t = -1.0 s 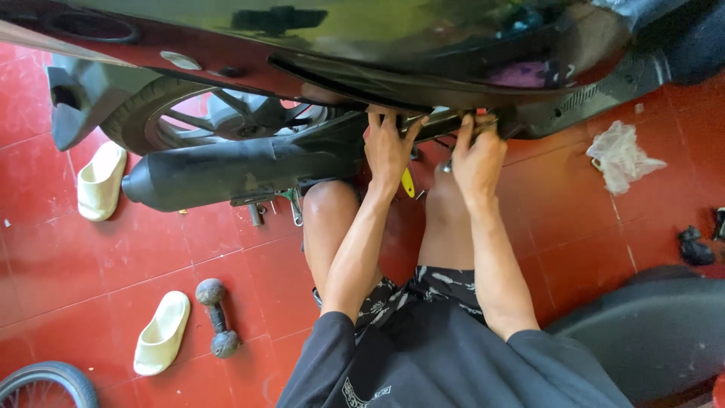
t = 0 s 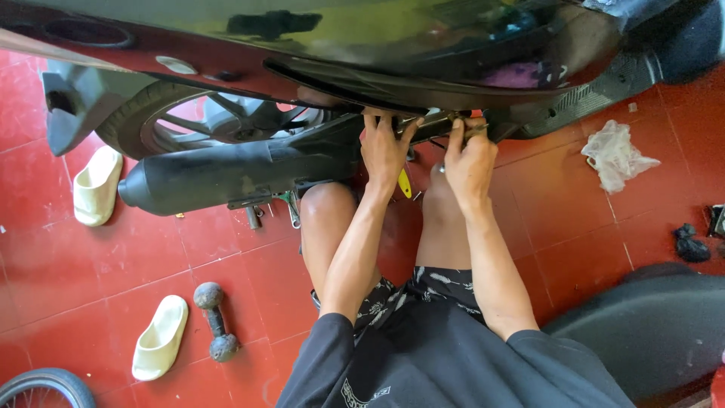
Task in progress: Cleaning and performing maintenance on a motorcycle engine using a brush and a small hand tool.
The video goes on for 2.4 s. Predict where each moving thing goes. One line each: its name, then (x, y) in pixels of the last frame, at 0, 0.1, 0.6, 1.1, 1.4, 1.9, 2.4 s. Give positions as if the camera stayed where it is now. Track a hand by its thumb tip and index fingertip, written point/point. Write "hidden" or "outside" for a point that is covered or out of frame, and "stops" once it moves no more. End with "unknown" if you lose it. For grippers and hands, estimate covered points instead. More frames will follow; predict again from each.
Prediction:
right hand: (459, 123)/(457, 129) (446, 129)/(446, 132) (443, 129)/(448, 134) (449, 126)/(454, 130) stops

